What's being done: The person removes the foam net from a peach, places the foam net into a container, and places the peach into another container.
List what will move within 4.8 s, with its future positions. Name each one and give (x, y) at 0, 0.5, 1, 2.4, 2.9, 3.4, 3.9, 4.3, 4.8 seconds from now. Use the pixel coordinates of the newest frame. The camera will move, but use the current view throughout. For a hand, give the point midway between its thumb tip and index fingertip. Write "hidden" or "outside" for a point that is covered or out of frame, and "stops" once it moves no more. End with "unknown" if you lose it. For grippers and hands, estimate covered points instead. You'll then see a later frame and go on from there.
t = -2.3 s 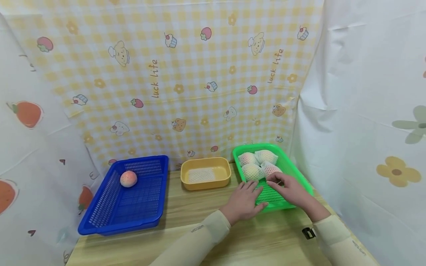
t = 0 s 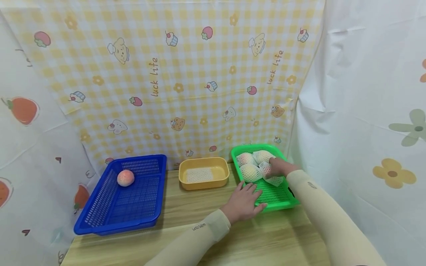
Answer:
pink peach: (266, 170) (265, 170) (266, 169) (263, 165) (251, 169) (231, 177) (210, 187) (203, 193) (200, 213)
white foam net: (268, 173) (265, 172) (265, 170) (261, 165) (248, 169) (228, 177) (207, 187) (200, 194) (197, 213)
left hand: (263, 199) (263, 200) (262, 200) (260, 195) (228, 185) (200, 182) (186, 179) stops
right hand: (266, 171) (266, 174) (268, 170) (259, 166) (247, 171) (227, 180) (208, 190) (201, 198) (198, 217)

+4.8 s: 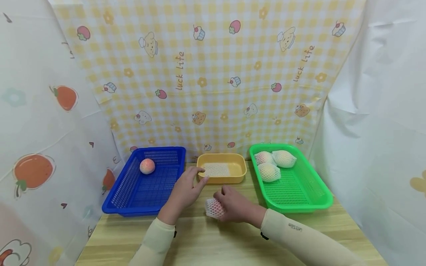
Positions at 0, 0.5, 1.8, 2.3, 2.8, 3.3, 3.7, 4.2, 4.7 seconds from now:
pink peach: (216, 208) (215, 212) (221, 208) (221, 208) (221, 208) (220, 208) (223, 200) (225, 192) (224, 194)
white foam net: (214, 208) (213, 212) (221, 209) (221, 209) (219, 208) (218, 209) (221, 200) (223, 192) (224, 194)
left hand: (204, 175) (205, 177) (206, 183) (206, 187) (206, 188) (207, 189) (204, 189) (206, 193) (211, 193)
right hand: (214, 211) (212, 215) (224, 194) (225, 201) (220, 209) (218, 209) (220, 201) (223, 194) (221, 197)

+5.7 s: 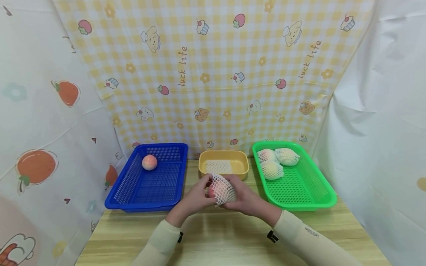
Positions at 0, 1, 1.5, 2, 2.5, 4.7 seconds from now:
pink peach: (218, 191) (214, 188) (212, 187) (211, 187) (209, 185) (205, 184)
white foam net: (222, 189) (222, 187) (220, 185) (221, 185) (225, 180) (224, 161)
left hand: (216, 192) (212, 189) (211, 188) (210, 187) (211, 185) (206, 183)
right hand: (217, 194) (220, 192) (222, 190) (225, 189) (230, 179) (231, 163)

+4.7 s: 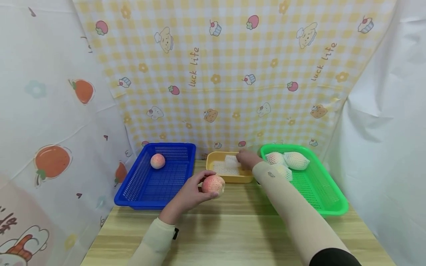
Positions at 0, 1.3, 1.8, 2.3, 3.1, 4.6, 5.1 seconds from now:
pink peach: (214, 185) (209, 184) (209, 184) (210, 183) (210, 181) (200, 177) (181, 165)
left hand: (215, 184) (210, 184) (211, 183) (211, 182) (211, 180) (202, 176) (183, 163)
right hand: (238, 164) (231, 167) (232, 167) (230, 161) (232, 164) (232, 183) (233, 186)

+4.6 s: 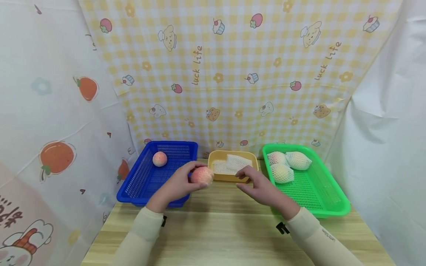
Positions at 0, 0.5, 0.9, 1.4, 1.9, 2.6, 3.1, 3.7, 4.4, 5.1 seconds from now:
pink peach: (202, 176) (183, 163) (178, 158) (173, 149) (173, 148) (175, 157) stops
left hand: (204, 175) (185, 162) (179, 156) (173, 147) (170, 145) (173, 152) (174, 155) (175, 156) (188, 144) (217, 185)
right hand: (234, 182) (234, 185) (235, 188) (235, 191) (236, 192) (241, 196) (241, 197) stops

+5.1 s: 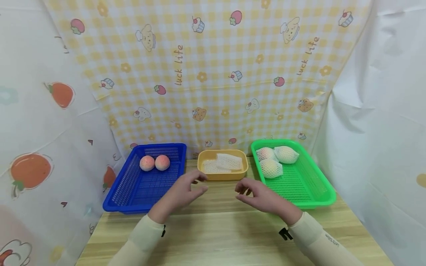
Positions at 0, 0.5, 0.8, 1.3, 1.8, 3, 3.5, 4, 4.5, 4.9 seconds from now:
yellowish peach in foam net: (270, 168) (270, 168) (270, 168) (270, 168) (270, 168) (269, 169) (267, 169) (267, 167) (266, 159) (261, 156)
left hand: (206, 185) (213, 194) (212, 193) (211, 192) (213, 194) (215, 196) (213, 196) (212, 196) (210, 194) (209, 193)
right hand: (234, 196) (234, 197) (235, 193) (247, 181) (264, 163) (263, 170) (263, 170) (267, 167) (267, 160) (261, 158)

